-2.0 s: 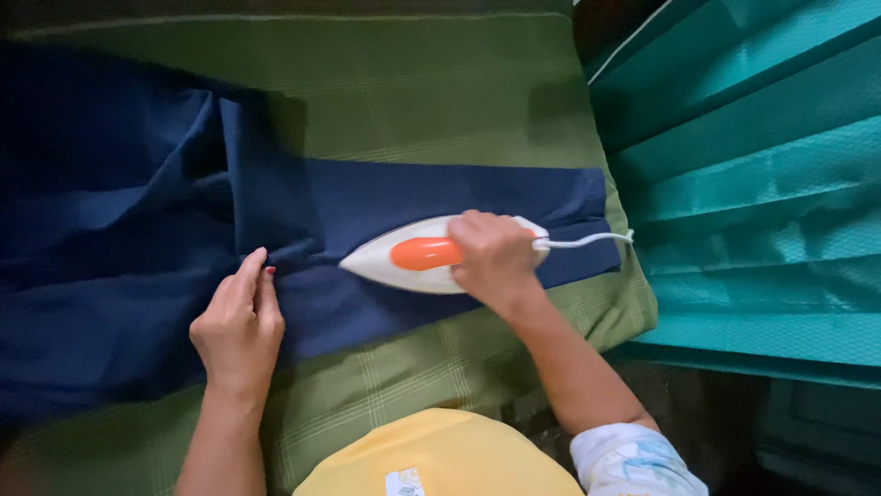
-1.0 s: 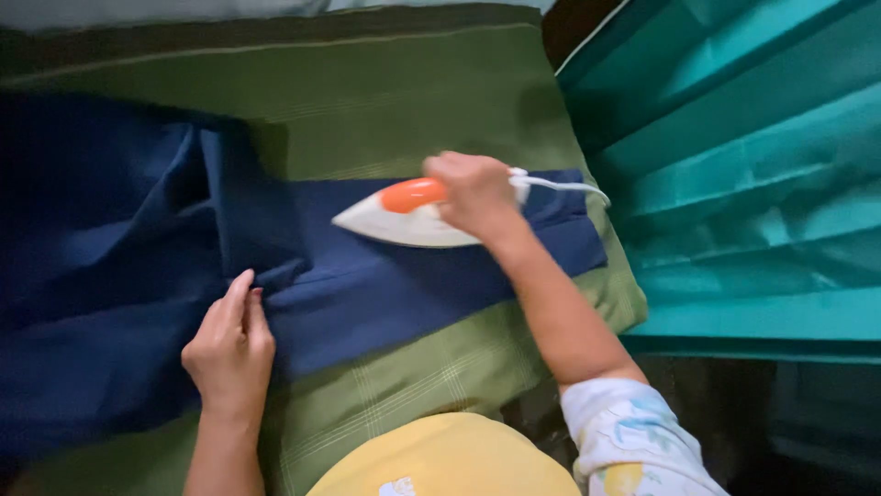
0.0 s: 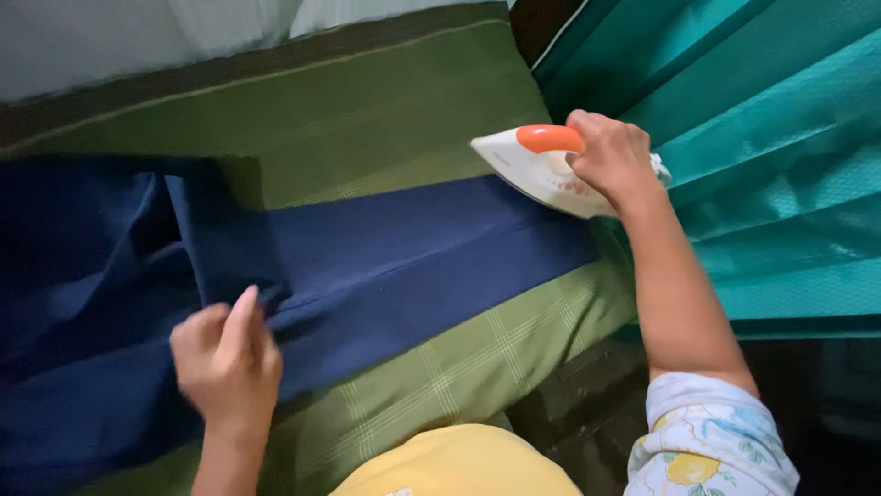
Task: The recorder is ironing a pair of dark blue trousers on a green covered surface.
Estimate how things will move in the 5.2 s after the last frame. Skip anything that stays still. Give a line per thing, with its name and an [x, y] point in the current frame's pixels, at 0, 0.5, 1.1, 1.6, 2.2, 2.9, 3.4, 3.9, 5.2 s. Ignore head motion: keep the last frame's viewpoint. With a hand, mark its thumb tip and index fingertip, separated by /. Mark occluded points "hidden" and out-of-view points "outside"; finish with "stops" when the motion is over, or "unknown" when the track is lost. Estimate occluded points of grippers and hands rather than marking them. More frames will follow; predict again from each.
white and orange iron: [553, 169] [587, 263] [572, 258] [563, 191] [539, 203] [531, 232] [570, 259] [562, 179] [419, 93]
left hand: [244, 312]/[252, 293] [319, 221]/[309, 211] [312, 208]/[304, 211] [313, 211]/[308, 207] [314, 212]/[307, 210] [313, 208]/[310, 210] [319, 211]/[310, 208] [319, 214]/[311, 210] [308, 215]/[307, 211]
right hand: [579, 155]/[576, 137] [616, 256]/[623, 239] [599, 239]/[609, 226] [589, 169]/[599, 158] [550, 175]/[574, 158] [532, 190]/[561, 198] [577, 221]/[599, 226] [568, 130]/[594, 139] [401, 68]/[427, 54]

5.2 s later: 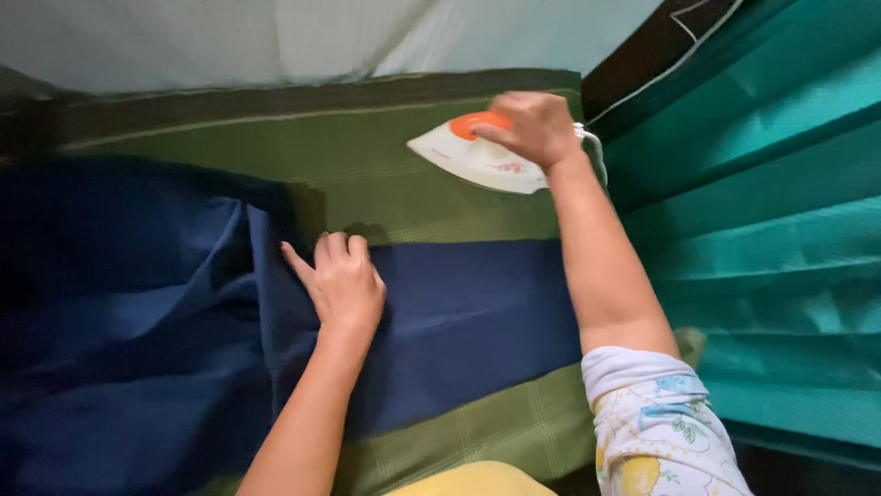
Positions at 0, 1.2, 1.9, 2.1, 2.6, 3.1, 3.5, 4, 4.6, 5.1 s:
white and orange iron: [485, 154] [475, 133] stops
dark blue trousers: [268, 324] [242, 329] [301, 322] [309, 320] [290, 320] [206, 414] [240, 339] [345, 209] [351, 277] [336, 293]
left hand: [359, 259]/[359, 256] [327, 390]/[329, 371] [401, 387]/[386, 343] [401, 382]/[387, 339] [417, 416]/[406, 364] outside outside [535, 291]/[573, 267] [141, 434]/[148, 415] [3, 436]/outside
right hand: [471, 130]/[497, 119] [588, 271]/[611, 270] [672, 263]/[690, 256] [672, 265]/[684, 271] [634, 266]/[641, 279] [614, 254]/[613, 245] [527, 302]/[522, 294] [603, 346]/[594, 240] [735, 283]/[721, 258] [693, 305]/[723, 295]

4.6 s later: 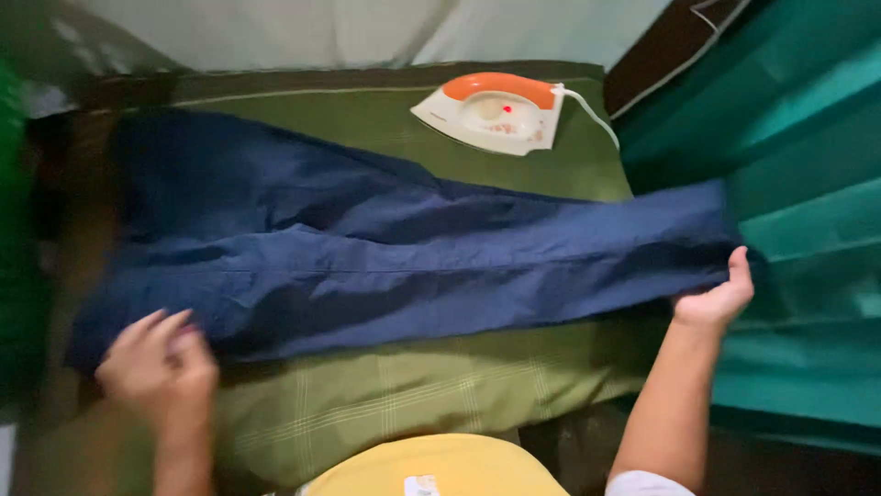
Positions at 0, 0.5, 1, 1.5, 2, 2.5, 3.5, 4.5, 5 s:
dark blue trousers: [372, 255] [354, 259] [345, 265] [348, 258] [361, 239] [380, 293] [359, 288] [248, 302] [232, 309]
left hand: [177, 333]/[184, 315] [70, 341]/[60, 369] [126, 386]/[134, 340] [157, 347]/[139, 303] [43, 281]/[38, 253] outside [119, 287]/[87, 269] outside unknown
right hand: [737, 249]/[724, 228] [706, 290]/[740, 282] [643, 311]/[642, 297] [614, 321]/[605, 294] [708, 292]/[698, 267] [805, 249]/[805, 248] [672, 303]/[674, 293] [405, 340]/[397, 308] [471, 336]/[463, 311]

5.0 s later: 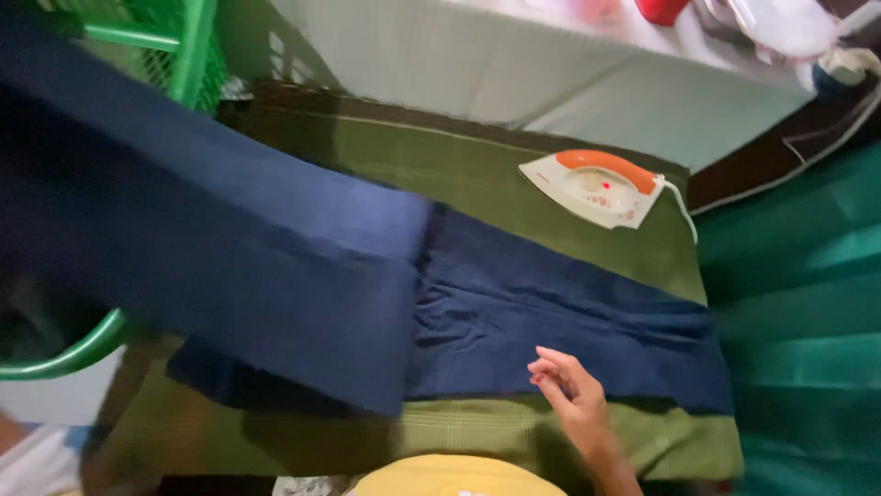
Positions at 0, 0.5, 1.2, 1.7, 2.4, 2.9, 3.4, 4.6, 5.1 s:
dark blue trousers: [417, 289] [434, 289] [449, 298] [445, 295] [493, 286] [532, 274] [540, 277] [503, 290] [505, 292]
right hand: [541, 380]/[539, 354] [575, 369]/[567, 359] [731, 399]/[716, 405] [720, 404]/[722, 400] [699, 415]/[699, 414] [708, 424]/[709, 422] [712, 423]/[707, 421] [780, 445]/[795, 443] [777, 444]/[803, 445]

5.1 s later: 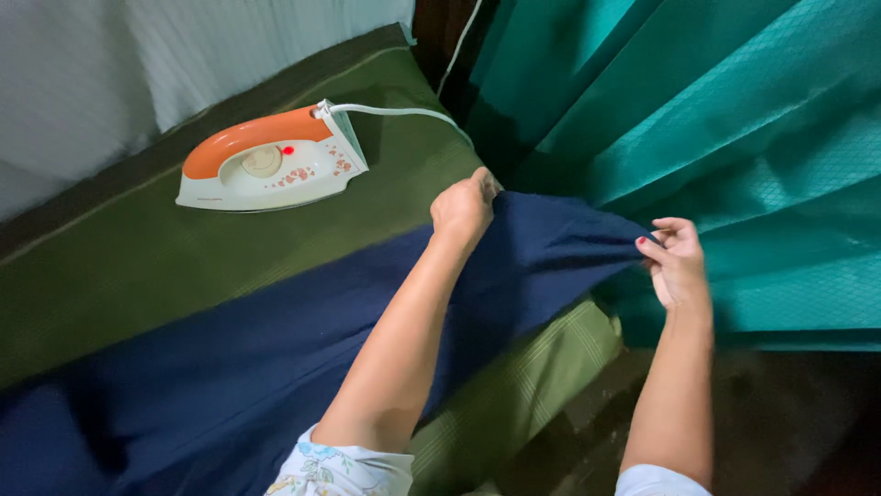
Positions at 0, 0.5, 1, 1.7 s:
dark blue trousers: [262, 365] [254, 368] [215, 413] [223, 407]
left hand: [490, 194]/[489, 192] [467, 209]/[461, 196] [478, 378]/[483, 320] [483, 338]/[483, 300]
right hand: [639, 239]/[659, 224] [607, 236]/[622, 219] [474, 203]/[473, 189] [455, 198]/[454, 185]

